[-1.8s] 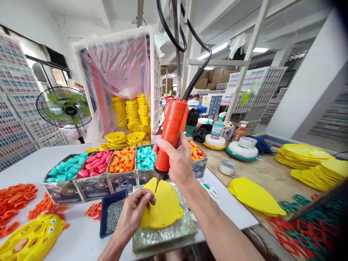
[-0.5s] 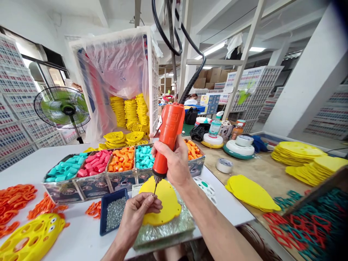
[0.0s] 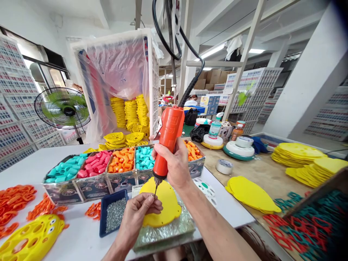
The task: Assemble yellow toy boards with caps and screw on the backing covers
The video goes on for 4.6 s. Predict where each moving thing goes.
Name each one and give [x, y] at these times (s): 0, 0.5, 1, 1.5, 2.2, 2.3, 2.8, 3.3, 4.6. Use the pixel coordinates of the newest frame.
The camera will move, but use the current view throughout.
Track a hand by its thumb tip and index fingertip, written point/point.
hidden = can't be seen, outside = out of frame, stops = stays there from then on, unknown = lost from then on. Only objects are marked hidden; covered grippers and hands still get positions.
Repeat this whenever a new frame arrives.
orange electric screwdriver: [168, 141] [168, 140] [174, 136] [177, 146] [175, 149] [175, 150] [174, 151] [170, 148] [182, 149]
left hand: [155, 196]/[158, 201] [155, 196]/[158, 198] [155, 196]/[156, 201] [157, 203]/[162, 203] [156, 204]/[161, 202] [156, 204]/[161, 203] [156, 203]/[161, 202] [158, 202]/[161, 203] [162, 193]/[164, 198]
right hand: [156, 144]/[162, 135] [156, 142]/[161, 131] [162, 140]/[166, 130] [167, 149]/[170, 142] [165, 153]/[169, 145] [165, 153]/[169, 146] [164, 156]/[168, 148] [157, 153]/[160, 142] [169, 154]/[173, 141]

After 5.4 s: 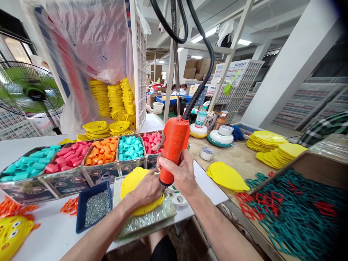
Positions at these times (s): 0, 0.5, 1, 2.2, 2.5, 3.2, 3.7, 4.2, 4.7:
orange electric screwdriver: [173, 150] [172, 153] [172, 157] [152, 133] [152, 137] [150, 140] [147, 155] [143, 164] [143, 169]
yellow toy board with backing cover: [140, 191] [140, 191] [141, 191] [142, 194] [142, 194] [142, 194] [144, 195] [143, 195] [143, 197]
left hand: [160, 185]/[165, 189] [160, 186]/[164, 189] [164, 185]/[168, 187] [145, 195]/[143, 199] [145, 196]/[144, 199] [144, 196]/[148, 196] [137, 191]/[142, 191] [136, 192]/[142, 191] [136, 194]/[140, 194]
right hand: [159, 159]/[163, 148] [159, 162]/[161, 151] [157, 166]/[158, 158] [136, 139]/[143, 125] [136, 143]/[142, 129] [134, 146]/[140, 132] [132, 162]/[137, 147] [128, 176]/[133, 160] [127, 184]/[130, 172]

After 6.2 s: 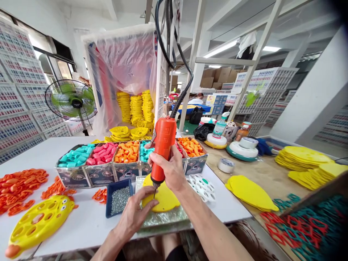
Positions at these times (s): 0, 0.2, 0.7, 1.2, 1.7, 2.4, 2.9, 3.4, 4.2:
orange electric screwdriver: [162, 149] [159, 150] [148, 159] [154, 153] [149, 142] [147, 146] [148, 145] [169, 116] [143, 115]
left hand: [154, 200]/[154, 192] [147, 211]/[141, 194] [148, 210]/[147, 201] [149, 212]/[147, 199] [153, 213]/[150, 190] [155, 213]/[150, 190] [154, 213]/[150, 190] [156, 218]/[154, 185] [155, 198]/[144, 177]
right hand: [151, 154]/[154, 144] [147, 156]/[151, 145] [137, 165]/[141, 154] [142, 157]/[146, 147] [139, 145]/[144, 138] [138, 152]/[141, 144] [138, 149]/[142, 141] [163, 133]/[166, 121] [169, 202]/[165, 182]

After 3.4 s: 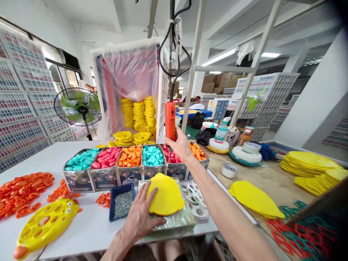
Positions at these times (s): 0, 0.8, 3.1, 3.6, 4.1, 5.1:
orange electric screwdriver: [170, 122] [116, 153] stops
yellow toy board with backing cover: [165, 195] [164, 193] hidden hidden outside outside
small orange cap: hidden hidden [26, 215] [27, 230] [27, 257] outside
left hand: [159, 222]/[156, 188] [157, 201]/[147, 180] unknown
right hand: [165, 138]/[168, 126] [171, 205]/[168, 185] [16, 220]/[23, 215] unknown

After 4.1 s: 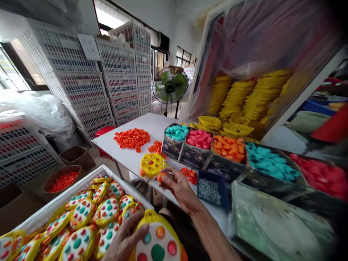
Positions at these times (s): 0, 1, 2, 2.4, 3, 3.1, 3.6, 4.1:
yellow toy board with backing cover: [156, 241] outside outside outside outside outside outside outside
small orange cap: [162, 178] outside outside outside outside outside outside outside
left hand: [144, 221]/[146, 212] outside outside outside outside outside outside outside
right hand: [163, 177]/[163, 175] outside outside outside outside outside outside outside

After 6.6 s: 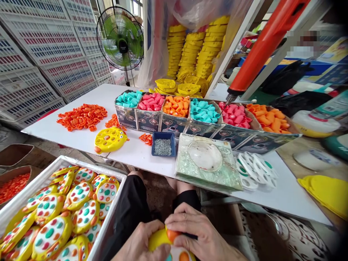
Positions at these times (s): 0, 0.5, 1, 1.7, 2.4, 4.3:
yellow toy board with backing cover: [170, 249] [173, 249] [174, 249] [173, 247] [173, 245] [171, 229]
small orange cap: [173, 234] [177, 238] [177, 234] [174, 230] [174, 228] [172, 225]
left hand: [168, 248]/[166, 242] [173, 257]/[168, 247] [172, 251]/[167, 239] outside/[169, 244] [172, 253]/[170, 239] unknown
right hand: [172, 245]/[165, 235] [174, 254]/[172, 239] [176, 241]/[169, 228] [178, 240]/[168, 226] [182, 238]/[170, 223] [174, 236]/[174, 213]

